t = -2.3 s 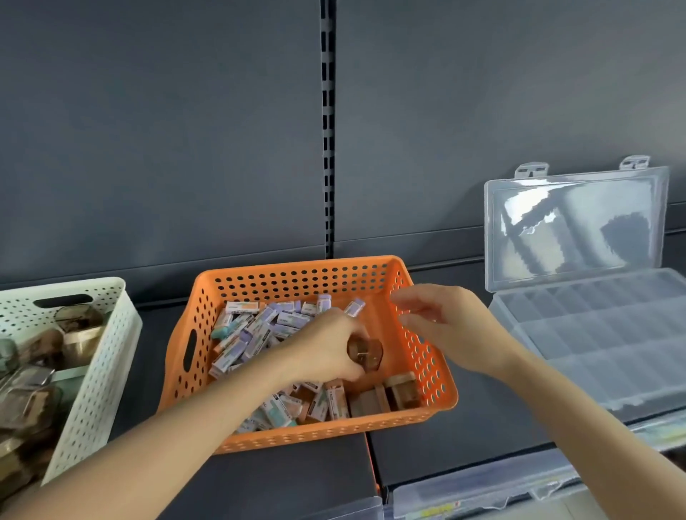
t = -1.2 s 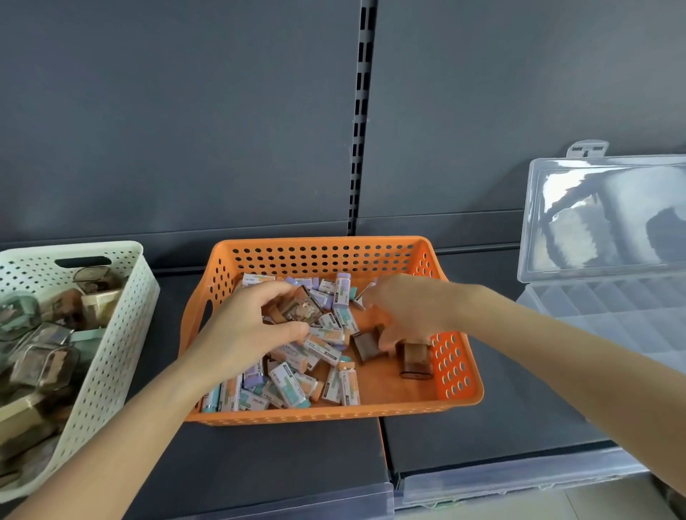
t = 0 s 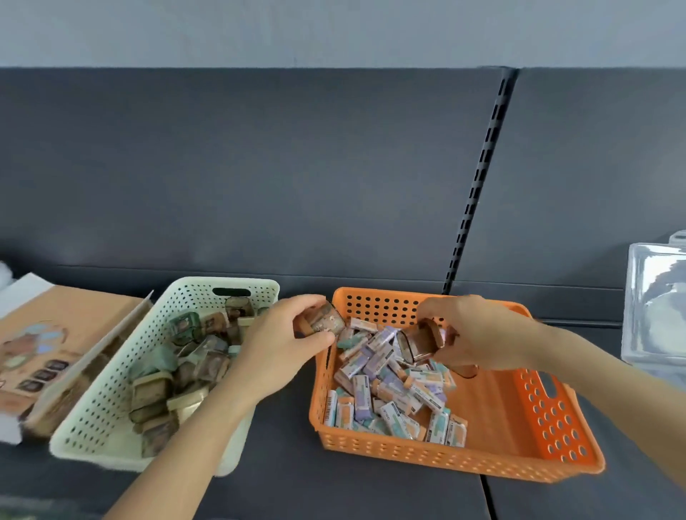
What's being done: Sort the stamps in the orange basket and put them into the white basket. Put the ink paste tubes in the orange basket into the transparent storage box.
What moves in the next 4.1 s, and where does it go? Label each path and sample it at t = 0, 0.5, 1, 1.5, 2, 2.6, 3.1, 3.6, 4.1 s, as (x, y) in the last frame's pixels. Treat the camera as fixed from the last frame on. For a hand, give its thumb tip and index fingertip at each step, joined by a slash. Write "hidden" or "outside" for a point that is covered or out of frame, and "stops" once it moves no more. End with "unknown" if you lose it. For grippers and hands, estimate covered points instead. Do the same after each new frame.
brown translucent stamp: (322, 319) (165, 333) hidden hidden hidden hidden hidden hidden hidden
brown translucent stamp: (421, 340) (205, 304) (198, 332) (204, 335) stops
brown translucent stamp: (463, 366) (231, 334) (217, 313) (240, 336) stops
orange ink paste tubes: hidden hidden hidden hidden hidden hidden (441, 364) (468, 354) (501, 364)
left hand: (331, 332)/(331, 298) (179, 335)/(172, 307) (176, 340)/(163, 300) (316, 344)/(319, 311) (390, 399)/(408, 374) (398, 395)/(397, 389) (402, 357)/(410, 344) (422, 403)/(430, 391) (414, 407)/(428, 389)
right hand: (430, 354)/(416, 328) (211, 323)/(213, 287) (200, 326)/(212, 317) (377, 341)/(380, 315) (457, 371)/(444, 350) (434, 385)/(424, 374) (434, 367)/(433, 356) (463, 356)/(462, 339) (492, 361)/(491, 346)

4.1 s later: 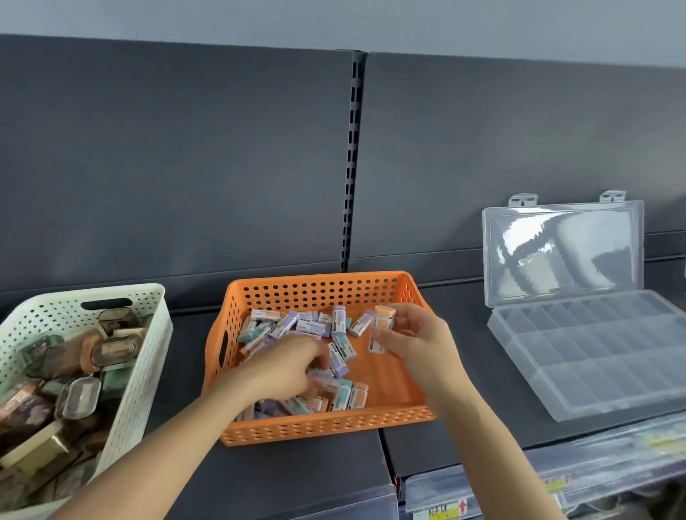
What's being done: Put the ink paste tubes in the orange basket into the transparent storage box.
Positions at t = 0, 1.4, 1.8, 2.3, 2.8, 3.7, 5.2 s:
orange and purple ink paste tubes: (319, 374) (530, 300) (514, 313) (518, 315) (521, 316) (545, 320) hidden
orange ink paste tubes: (382, 328) (550, 306) (536, 312) (536, 316) (531, 317) hidden (530, 303)
left hand: (317, 384)/(330, 365) (522, 313)/(525, 299) (508, 319)/(505, 302) (509, 308)/(505, 294) (508, 307)/(504, 289) (447, 299)/(427, 268) (345, 340)/(334, 327)
right hand: (374, 327)/(372, 314) (548, 300)/(548, 299) (530, 307)/(523, 307) (533, 304)/(531, 310) (529, 308)/(523, 310) (472, 291)/(449, 266) (374, 335)/(366, 326)

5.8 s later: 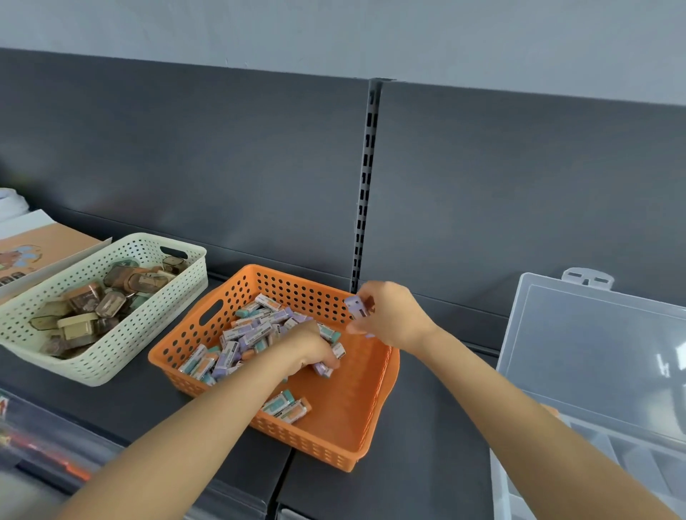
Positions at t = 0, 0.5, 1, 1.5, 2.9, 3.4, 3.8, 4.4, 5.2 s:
teal and purple ink paste tubes: (326, 363) (342, 369) (351, 385) (355, 378) (596, 438) (593, 442) (589, 440) (592, 439) (597, 442)
purple ink paste tubes: (358, 313) (435, 323) (459, 346) (475, 370) (671, 456) (634, 451) (623, 453) stops
left hand: (336, 364)/(318, 336) (360, 362)/(346, 356) (359, 393)/(354, 362) (357, 394)/(354, 373) (607, 442)/(595, 429) (597, 428)/(592, 420) (599, 427)/(593, 416) (595, 424)/(590, 417) (610, 432)/(603, 386)
right hand: (351, 329)/(367, 314) (417, 329)/(431, 322) (442, 348)/(455, 340) (457, 371)/(469, 362) (650, 461)/(668, 448) (632, 455)/(630, 439) (637, 448)/(618, 430) (626, 447)/(615, 434) (632, 437)/(614, 389)

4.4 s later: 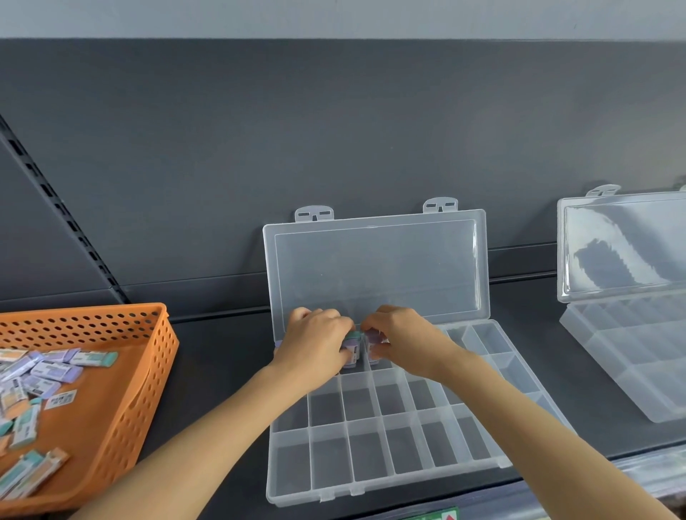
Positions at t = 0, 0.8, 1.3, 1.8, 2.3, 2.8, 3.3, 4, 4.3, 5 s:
teal and purple ink paste tubes: hidden hidden hidden hidden hidden (75, 371) (64, 374) (66, 384) (76, 382) (83, 342)
left hand: (351, 335)/(350, 331) (350, 338)/(344, 302) (218, 337)/(206, 293) outside/(5, 364) outside outside outside outside outside outside
right hand: (375, 342)/(369, 336) (368, 334)/(354, 301) (261, 330)/(251, 298) (92, 372)/(72, 343) (68, 381)/(83, 367) (87, 365)/(88, 368) (65, 377)/(69, 372) (81, 392)/(80, 381) (80, 387)/(81, 386) (75, 342)/(85, 328)

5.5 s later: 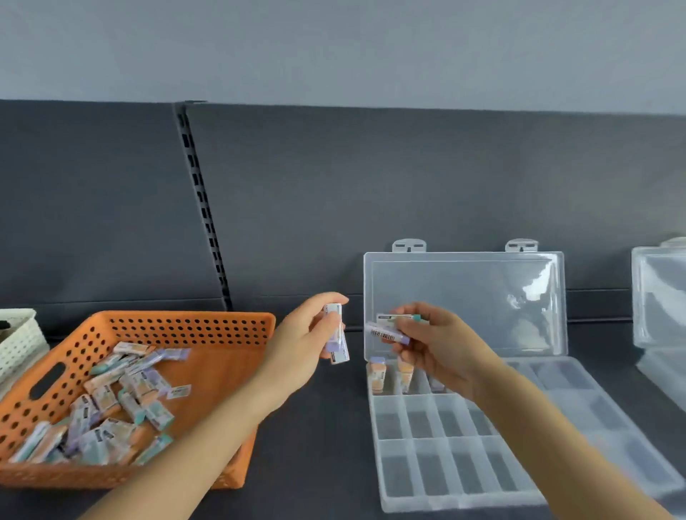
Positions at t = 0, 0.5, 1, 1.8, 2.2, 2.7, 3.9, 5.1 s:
purple ink paste tubes: (337, 332) (475, 345) (504, 359) (495, 374) (493, 372) (493, 372) (484, 372) (484, 372)
teal and purple ink paste tubes: (392, 327) (618, 341) (643, 353) (598, 362) (584, 364) (581, 366) (655, 372) (655, 372)
left hand: (332, 314)/(351, 301) (475, 336)/(487, 325) (498, 351)/(505, 351) (487, 362)/(501, 347) (492, 360)/(495, 343) (493, 357)/(494, 336) (475, 352)/(457, 316) (124, 401)/(135, 364)
right hand: (396, 321)/(386, 322) (526, 335)/(514, 334) (551, 351)/(540, 349) (538, 368)/(511, 355) (514, 372)/(499, 353) (518, 362)/(506, 353) (478, 355)/(461, 321) (180, 384)/(178, 361)

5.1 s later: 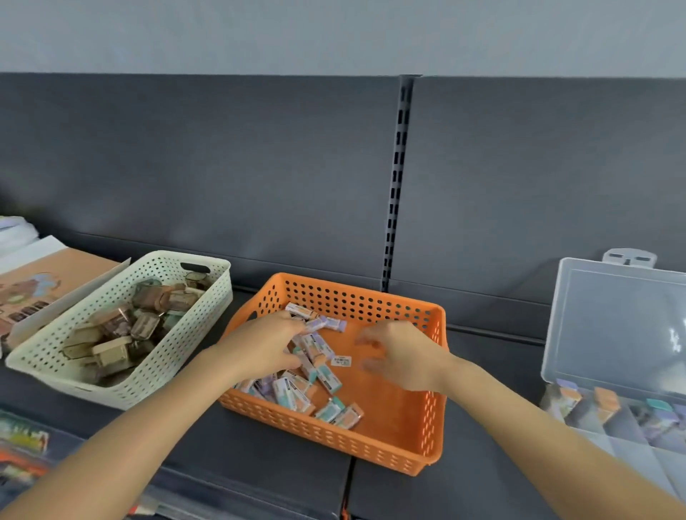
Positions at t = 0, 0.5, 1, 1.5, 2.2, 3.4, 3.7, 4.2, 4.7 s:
purple ink paste tubes: hidden hidden (315, 327) (336, 362) (338, 372) (643, 356) outside outside outside
white-labelled ink paste tubes: hidden (310, 338) (352, 351) (370, 336) (384, 335) outside outside outside outside
left hand: (306, 360)/(309, 327) (287, 341)/(286, 339) (309, 337)/(308, 330) (331, 364)/(344, 354) (335, 382)/(346, 369) (640, 366)/(652, 357) outside outside outside
right hand: (358, 358)/(351, 334) (312, 351)/(325, 350) (359, 353)/(363, 350) (378, 338)/(375, 339) (385, 337)/(384, 332) outside outside outside outside

